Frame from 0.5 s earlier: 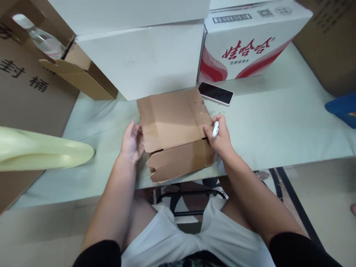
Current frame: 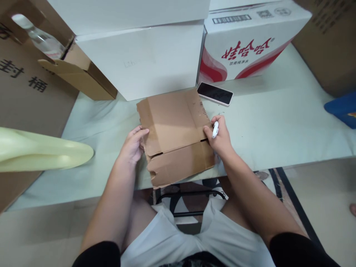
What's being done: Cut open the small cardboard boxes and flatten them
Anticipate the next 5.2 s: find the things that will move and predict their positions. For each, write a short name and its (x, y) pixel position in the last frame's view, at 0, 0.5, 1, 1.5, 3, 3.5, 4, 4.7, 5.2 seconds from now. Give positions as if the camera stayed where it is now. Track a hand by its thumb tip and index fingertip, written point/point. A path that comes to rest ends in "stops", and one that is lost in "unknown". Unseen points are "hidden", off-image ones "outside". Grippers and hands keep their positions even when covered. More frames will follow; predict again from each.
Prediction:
small brown cardboard box: (176, 136) (176, 138) (175, 139) (170, 138) (355, 59) (293, 71) stops
small brown cardboard box: (82, 73) (82, 73) (82, 73) (82, 73) (82, 73) (82, 73) (82, 73) (93, 80) (128, 130)
white utility knife: (215, 129) (215, 130) (214, 130) (210, 131) outside (212, 136) (179, 157) (178, 155) (188, 140)
left hand: (150, 131)/(147, 129) (149, 129)/(147, 129) (146, 124)/(150, 126) (148, 130)/(146, 126) (123, 123)/(131, 127) (119, 122)/(126, 127) (111, 119)/(109, 125) (81, 77)/(70, 77) (123, 135)/(115, 133)
right hand: (204, 129)/(212, 124) (205, 130)/(212, 124) (203, 131)/(209, 126) (200, 133)/(205, 125) outside (200, 132)/(204, 131) (174, 154)/(170, 153) (173, 153)/(168, 152) (176, 139)/(175, 136)

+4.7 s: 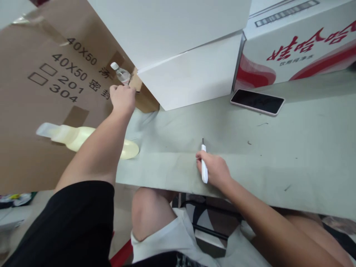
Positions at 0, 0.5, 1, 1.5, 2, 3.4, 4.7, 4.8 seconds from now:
small brown cardboard box: (144, 95) (160, 140) (215, 171) (226, 166) (216, 160) (194, 148) (236, 164) (237, 165)
white utility knife: (204, 163) (214, 151) (227, 162) (283, 153) (284, 186) (231, 149) (290, 152) (279, 153)
left hand: (137, 94)/(131, 95) (157, 141)/(152, 140) (219, 204)/(232, 210) (206, 133)/(203, 115) (179, 121)/(170, 114) (163, 140)/(171, 136) (208, 140)/(217, 126) (208, 140)/(217, 126)
right hand: (199, 161)/(194, 159) (202, 148)/(202, 145) (205, 165)/(208, 159) (243, 156)/(250, 147) (238, 226)/(248, 170) (216, 149)/(226, 147) (253, 135)/(236, 136) (245, 140)/(234, 142)

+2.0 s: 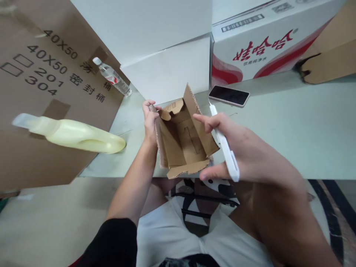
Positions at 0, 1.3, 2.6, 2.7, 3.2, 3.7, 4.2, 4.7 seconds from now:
small brown cardboard box: (184, 135) (174, 135) (207, 144) stops
white utility knife: (224, 145) (204, 133) (235, 126) (230, 128) (227, 130) (233, 134) (241, 129) (223, 133)
left hand: (160, 111)/(151, 105) (147, 130)/(156, 128) (186, 127)/(193, 115) (185, 128)/(193, 115) (185, 127)/(193, 115) (185, 127)/(193, 115) (185, 127)/(192, 115) (186, 127)/(184, 111)
right hand: (195, 177)/(204, 138) (192, 134)/(201, 132) (209, 114)/(202, 119) (206, 120)/(201, 124) (206, 124)/(201, 128) (212, 129)/(207, 134) (216, 127)/(214, 138) (205, 124)/(205, 122)

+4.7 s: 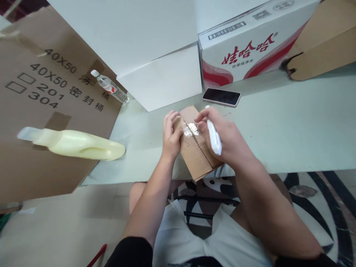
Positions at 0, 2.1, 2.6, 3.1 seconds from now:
small brown cardboard box: (198, 144) (179, 135) (175, 136) (177, 124)
white utility knife: (213, 133) (217, 129) (209, 145) (209, 140)
left hand: (181, 130)/(178, 115) (156, 124)/(165, 128) unknown
right hand: (196, 126)/(196, 124) (202, 127)/(209, 127) (192, 151)/(207, 140) (191, 147)/(210, 137)

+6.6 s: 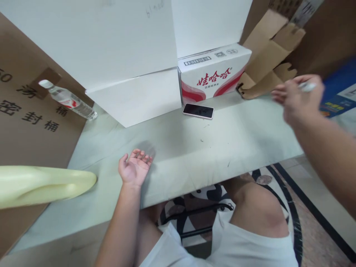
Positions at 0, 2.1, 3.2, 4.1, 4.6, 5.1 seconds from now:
small brown taped cardboard box: hidden hidden (159, 152) (163, 167) (160, 169) (163, 152)
white utility knife: (306, 87) (194, 159) (201, 160) (196, 174) (194, 181) (200, 146)
left hand: (126, 151)/(136, 153) (92, 86)/(86, 94) (185, 193)/(187, 195) (145, 149)/(158, 139) (132, 151)/(134, 147) (122, 148)/(130, 138)
right hand: (282, 80)/(283, 85) (188, 155)/(189, 156) (180, 170)/(182, 159) unknown

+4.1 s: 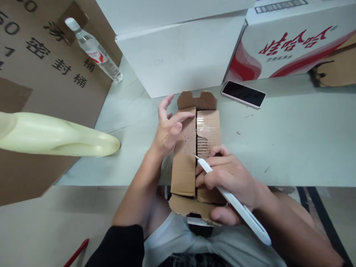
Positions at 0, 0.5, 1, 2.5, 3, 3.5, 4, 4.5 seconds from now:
small brown taped cardboard box: (196, 154) (202, 159) (205, 138) (200, 121) (211, 130) (215, 138) stops
white utility knife: (267, 186) (261, 195) (267, 144) (259, 147) (269, 140) (251, 136) (320, 145) (312, 182)
left hand: (180, 128)/(192, 117) (168, 127)/(165, 122) (155, 120)/(162, 110) unknown

